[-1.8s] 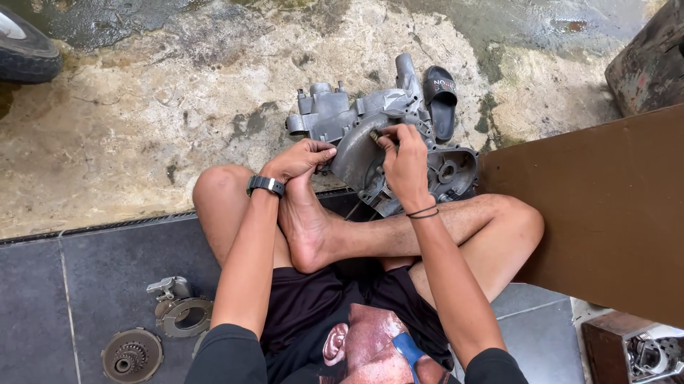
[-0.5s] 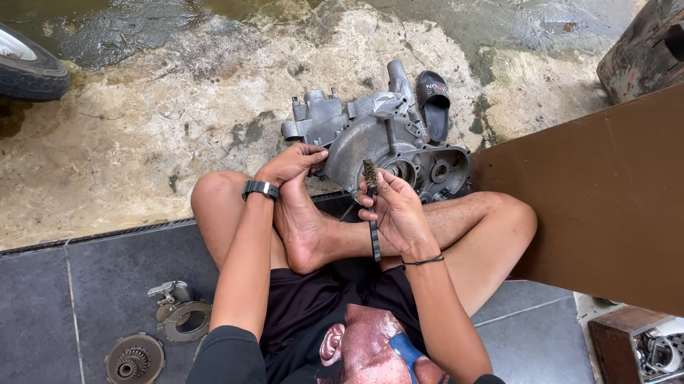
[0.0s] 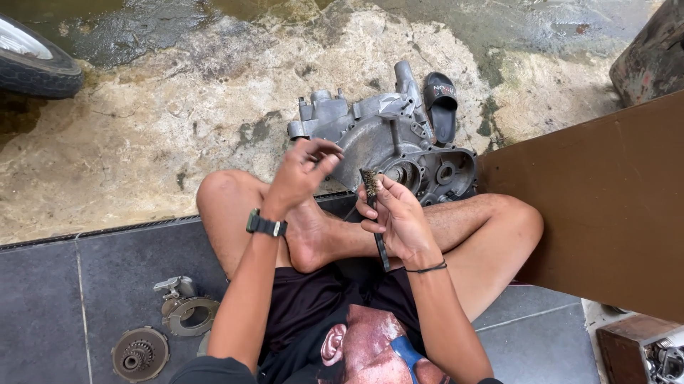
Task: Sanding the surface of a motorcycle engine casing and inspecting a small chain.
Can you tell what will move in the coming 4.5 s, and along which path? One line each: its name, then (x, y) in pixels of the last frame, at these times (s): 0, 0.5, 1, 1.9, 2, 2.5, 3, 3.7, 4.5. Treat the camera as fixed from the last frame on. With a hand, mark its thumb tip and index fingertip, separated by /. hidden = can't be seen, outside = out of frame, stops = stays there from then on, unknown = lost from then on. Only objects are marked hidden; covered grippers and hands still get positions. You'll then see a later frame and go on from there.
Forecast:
small black-handled wire brush: (375, 218) (375, 230) (375, 222) (374, 215) (374, 215) (366, 218) (362, 218) stops
left hand: (334, 161)/(340, 152) (360, 206)/(366, 191) (362, 204)/(360, 192) (370, 217)/(369, 201) (369, 218)/(369, 202) (364, 221)/(368, 208) (357, 220)/(359, 208) (356, 215)/(350, 202) (358, 231)/(363, 222)
right hand: (378, 182)/(371, 182) (374, 197)/(371, 200) (376, 211)/(366, 205) (368, 223)/(379, 200) (369, 224)/(379, 201) (371, 222)/(374, 213) (369, 211)/(370, 217) (356, 231)/(362, 190) (355, 212)/(358, 192)

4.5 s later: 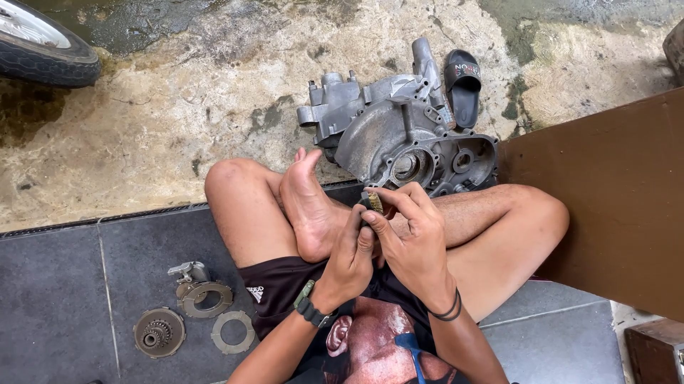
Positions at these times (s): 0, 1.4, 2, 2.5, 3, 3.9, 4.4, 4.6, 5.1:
small black-handled wire brush: (371, 211) (370, 217) (364, 227) (366, 227) (364, 220) (365, 224) (362, 220) (362, 219) (368, 231)
left hand: (368, 227)/(375, 217) (356, 219)/(369, 254) (359, 234)/(375, 258) (358, 235)/(372, 257) (348, 219)/(358, 260) (351, 227)/(371, 269) (351, 227)/(371, 269) (350, 228)/(371, 269) (366, 244)/(371, 266)
right hand: (362, 209)/(366, 188) (364, 232)/(375, 220) (363, 207)/(383, 237) (372, 203)/(377, 236) (350, 238)/(379, 241) (354, 217)/(383, 256) (352, 216)/(378, 254) (354, 216)/(379, 253) (341, 235)/(383, 239)

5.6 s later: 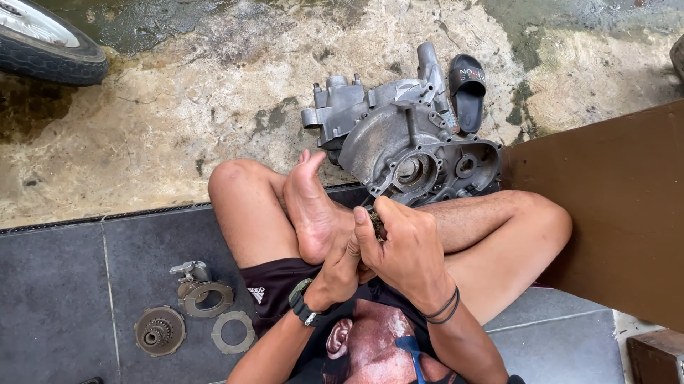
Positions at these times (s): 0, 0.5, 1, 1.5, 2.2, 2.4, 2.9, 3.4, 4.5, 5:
small black-handled wire brush: (375, 227) (379, 231) (373, 229) (368, 227) (362, 220) (367, 221) (361, 211) (360, 210) (410, 157) (401, 175)
left hand: (358, 229)/(368, 270) (354, 226)/(367, 271) (355, 219)/(361, 264) (355, 221)/(347, 257) (348, 215)/(344, 256) (356, 216)/(360, 258) (348, 215)/(368, 251) (349, 206)/(361, 251) (317, 168)/(311, 163) (304, 163)/(303, 155)
right hand: (357, 206)/(382, 236) (361, 206)/(380, 238) (360, 202)/(379, 232) (363, 241)/(398, 203) (359, 233)/(393, 205) (342, 232)/(374, 224) (361, 209)/(372, 236) (366, 207)/(371, 233) (420, 174)/(414, 160) (406, 184)/(395, 169)

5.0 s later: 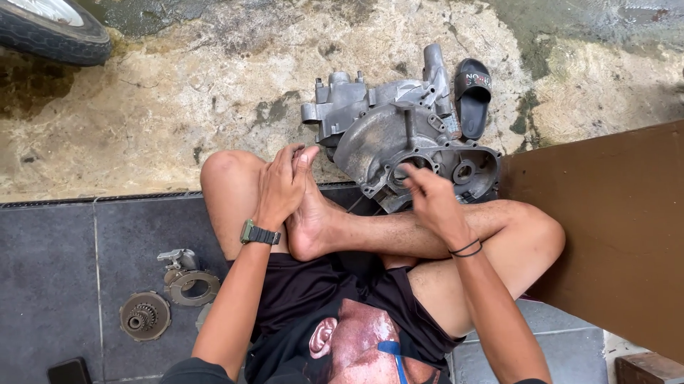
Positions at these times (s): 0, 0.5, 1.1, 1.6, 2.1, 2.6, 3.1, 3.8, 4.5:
small black-handled wire brush: (401, 174) (398, 176) (399, 161) (384, 165) (403, 150) (403, 148) (379, 163) (385, 154) (372, 152)
right hand: (405, 183)/(394, 167) (402, 179)/(398, 170) (404, 156)/(416, 154) (395, 154)/(407, 146) (399, 146)/(411, 142) (396, 145)/(409, 140) (389, 157)/(400, 151) (384, 156)/(396, 150) (375, 149)/(392, 144)

